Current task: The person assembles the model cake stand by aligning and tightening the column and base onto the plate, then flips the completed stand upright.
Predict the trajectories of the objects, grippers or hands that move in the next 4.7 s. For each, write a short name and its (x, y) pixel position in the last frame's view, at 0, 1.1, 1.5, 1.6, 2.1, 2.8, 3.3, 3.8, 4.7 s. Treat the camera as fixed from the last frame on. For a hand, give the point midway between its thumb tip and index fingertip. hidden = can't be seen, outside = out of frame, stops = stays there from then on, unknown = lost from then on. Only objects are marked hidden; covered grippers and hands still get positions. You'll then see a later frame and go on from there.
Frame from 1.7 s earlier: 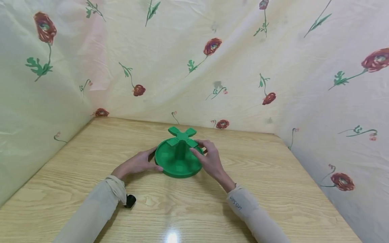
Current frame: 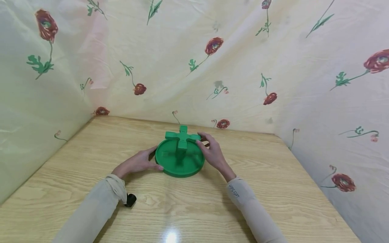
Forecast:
right hand: (203, 137) (201, 144) (198, 147) (198, 147) (207, 141) (204, 141) stops

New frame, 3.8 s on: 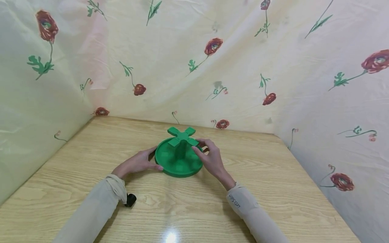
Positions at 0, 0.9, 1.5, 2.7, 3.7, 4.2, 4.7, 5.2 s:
green cross-shaped base: (182, 136) (183, 136) (182, 136) (183, 136) (186, 121) (189, 118) hidden hidden
green round plate with column: (179, 158) (179, 158) (179, 158) (180, 158) (184, 146) (189, 139) (189, 139) (190, 145)
right hand: (200, 144) (203, 143) (208, 154) (205, 160) (212, 146) (217, 139) (220, 136) (221, 139)

